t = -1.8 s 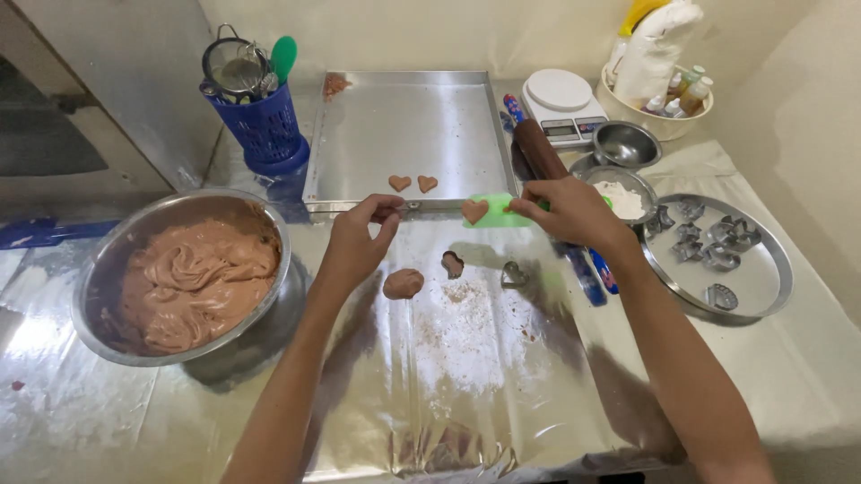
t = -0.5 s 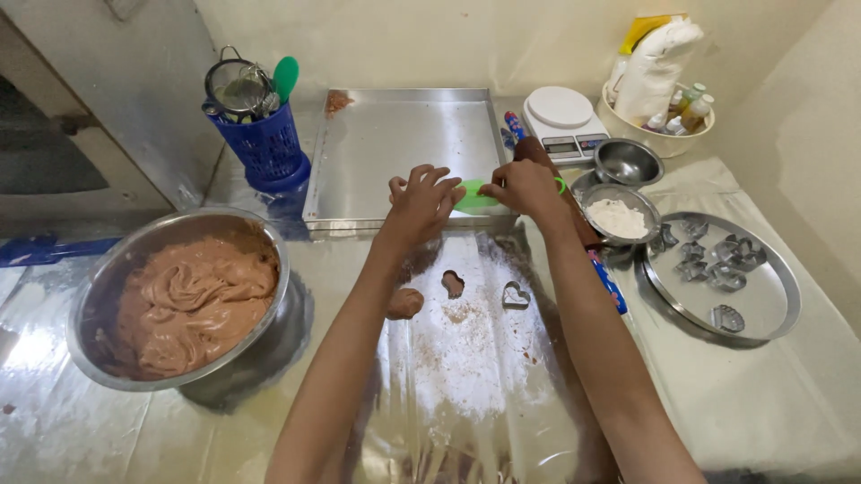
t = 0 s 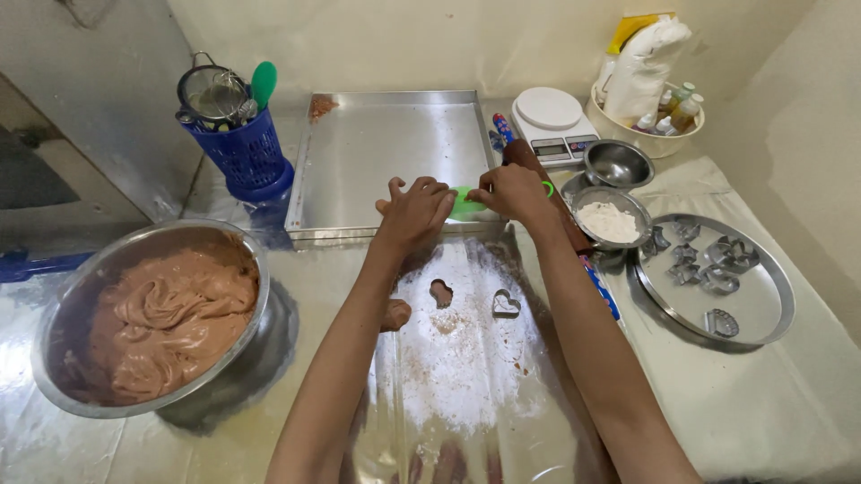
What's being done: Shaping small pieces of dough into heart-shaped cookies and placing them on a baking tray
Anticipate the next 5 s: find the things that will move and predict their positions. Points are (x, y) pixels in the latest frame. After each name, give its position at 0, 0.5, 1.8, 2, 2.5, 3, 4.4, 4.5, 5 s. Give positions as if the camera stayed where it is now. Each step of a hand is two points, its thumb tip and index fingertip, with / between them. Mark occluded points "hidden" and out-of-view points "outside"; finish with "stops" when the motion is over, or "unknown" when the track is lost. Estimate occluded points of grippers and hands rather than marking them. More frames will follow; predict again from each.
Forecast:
green plastic spatula: (478, 199) (478, 196) (476, 196) (476, 198) (479, 199) (493, 197) (642, 213) (642, 213) (630, 226)
left hand: (450, 194)/(454, 198) (455, 193)/(452, 202) (453, 198)/(449, 205) (455, 200)/(448, 208) (458, 207)/(453, 210) (456, 201)/(459, 205) (446, 290)/(452, 253) (435, 305)/(440, 270) (415, 309)/(419, 277)
right hand: (471, 192)/(483, 198) (474, 188)/(484, 195) (478, 189)/(483, 194) (480, 189)/(485, 194) (485, 188)/(493, 195) (501, 183)/(514, 187) (661, 209)/(647, 215) (661, 201)/(650, 212) (639, 224)/(642, 222)

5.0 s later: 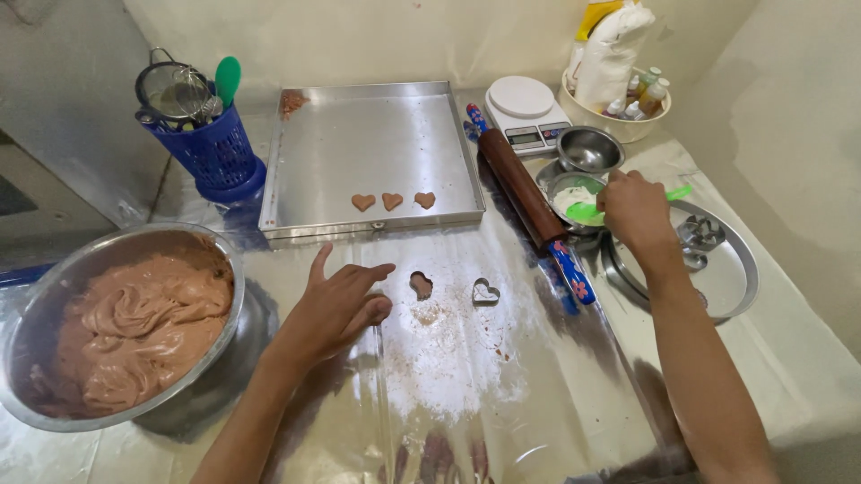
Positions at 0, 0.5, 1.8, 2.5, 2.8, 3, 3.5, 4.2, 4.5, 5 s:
green plastic spatula: (600, 211) (616, 200) (635, 201) (617, 206) (603, 215) (599, 215) (582, 215) (584, 198) (519, 227) (514, 229)
small steel bowl of flour: (579, 200) (579, 200) (579, 200) (579, 200) (579, 200) (577, 203) (560, 205) stops
wooden rolling pin with blue handles: (521, 188) (521, 188) (521, 188) (521, 188) (521, 188) (521, 188) (505, 190) (497, 186) stops
left hand: (388, 304)/(392, 272) (392, 303)/(394, 273) (395, 305)/(395, 278) (397, 306)/(395, 279) (395, 307)/(395, 280) (395, 306)/(394, 281) (398, 306)/(394, 278) (404, 306)/(404, 282) (427, 299)/(417, 265) (428, 293)/(414, 272)
right hand: (608, 210)/(611, 207) (624, 199)/(619, 199) (654, 202)/(638, 199) (634, 214)/(621, 208) (622, 217)/(608, 218) (615, 218)/(604, 218) (589, 217)/(586, 217) (592, 206)/(585, 199) (526, 226)/(523, 217) (520, 230)/(516, 220)

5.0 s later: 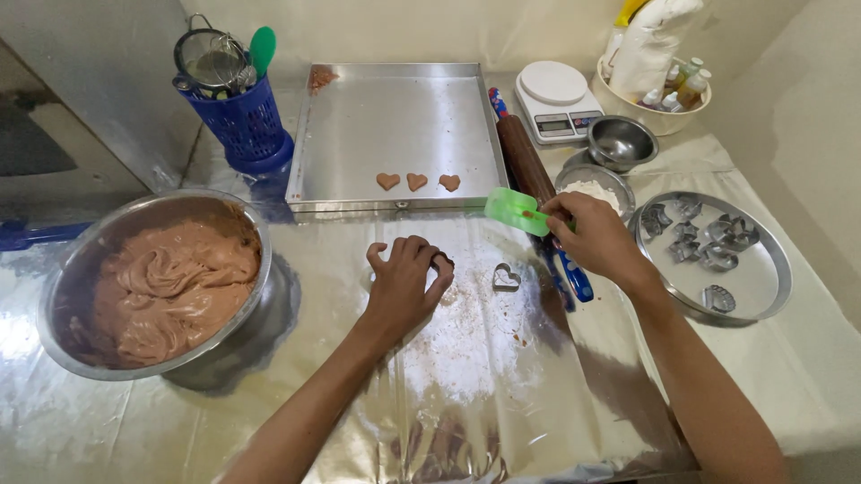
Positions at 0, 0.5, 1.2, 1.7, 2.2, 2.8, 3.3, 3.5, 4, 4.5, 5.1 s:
green plastic spatula: (542, 219) (539, 222) (539, 225) (511, 236) (490, 248) (468, 267) (497, 245) (500, 245) (510, 240) stops
right hand: (548, 220)/(544, 210) (546, 222)/(543, 212) (546, 226)/(542, 213) (524, 237)/(513, 232) (508, 253)/(495, 246) (505, 289)/(486, 271) (519, 263)/(507, 244) (526, 261)/(512, 243) (532, 255)/(519, 238) stops

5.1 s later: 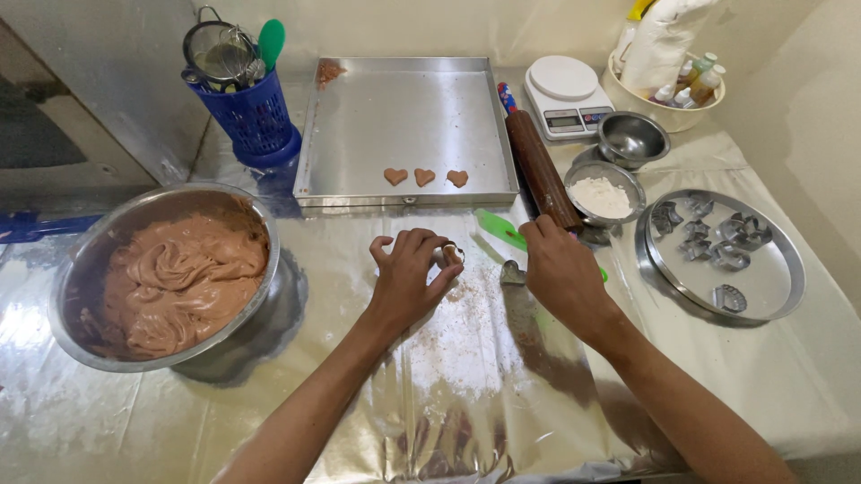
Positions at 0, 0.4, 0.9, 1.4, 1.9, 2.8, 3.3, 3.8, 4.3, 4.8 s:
green plastic spatula: (521, 238) (522, 237) (521, 234) (516, 236) (510, 245) (466, 226) stops
wavy metal cookie cutter: (451, 254) (450, 253) (421, 230) (430, 245) (434, 247) (478, 247) (603, 194) (601, 196) (595, 201) (586, 186)
left hand: (460, 269)/(447, 244) (461, 267)/(448, 241) (434, 240)/(418, 222) (444, 262)/(427, 233) (445, 265)/(430, 233) (465, 282)/(452, 246) (432, 252)/(417, 224) (430, 249)/(416, 222) (428, 249)/(415, 224) (417, 248)/(419, 237)
right hand: (538, 250)/(525, 237) (538, 247)/(527, 235) (533, 236)/(524, 228) (521, 237)/(520, 228) (515, 235)/(515, 228) (482, 255)/(484, 255) (608, 200)/(611, 201) (601, 206)/(604, 207) (598, 207)/(600, 210) (589, 192)/(590, 197)

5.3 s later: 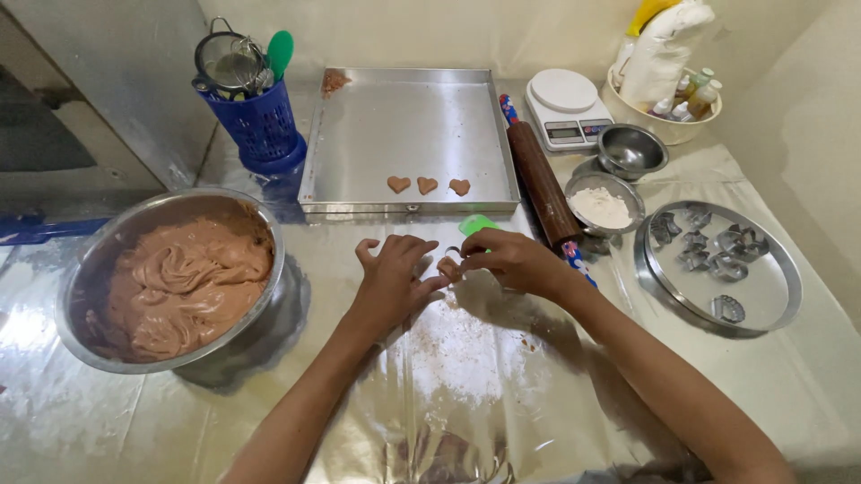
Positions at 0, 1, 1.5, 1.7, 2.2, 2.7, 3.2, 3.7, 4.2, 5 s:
green plastic spatula: (479, 226) (479, 226) (479, 226) (479, 226) (479, 226) (479, 226) hidden hidden hidden (493, 247)
left hand: (447, 281)/(436, 247) (453, 282)/(444, 256) (451, 276)/(444, 257) (447, 276)/(443, 258) (447, 279)/(441, 267) (447, 277)/(440, 262) (428, 267)/(432, 264) (440, 274)/(435, 270) (433, 259)/(431, 262) (427, 266)/(431, 258)
right hand: (474, 259)/(466, 268) (468, 264)/(462, 277) (465, 263)/(454, 262) (460, 266)/(453, 254) (458, 269)/(461, 264) (458, 268)/(458, 256) (452, 271)/(455, 262) (453, 274)/(458, 263) (453, 273)/(456, 262) (489, 242)/(504, 232)

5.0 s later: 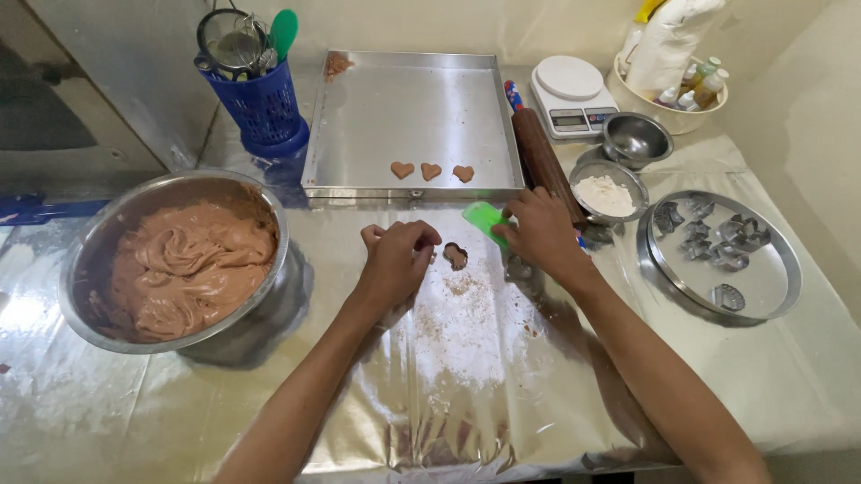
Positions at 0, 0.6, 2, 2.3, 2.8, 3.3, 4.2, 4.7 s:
green plastic spatula: (503, 231) (509, 236) (524, 229) (526, 229) (520, 247) (521, 264) (515, 274) (501, 278)
left hand: (432, 252)/(437, 244) (455, 263)/(448, 245) (460, 266)/(449, 251) (459, 266)/(448, 253) (458, 266)/(448, 252) (459, 267)/(449, 258) (447, 260)/(446, 257) (451, 253)/(446, 257)
right hand: (493, 229)/(508, 220) (514, 240)/(523, 241) (512, 230)/(511, 224) (508, 230)/(510, 228) (517, 246)/(520, 248) (513, 266)/(519, 271) (497, 272)/(514, 278) (488, 279)/(504, 283)

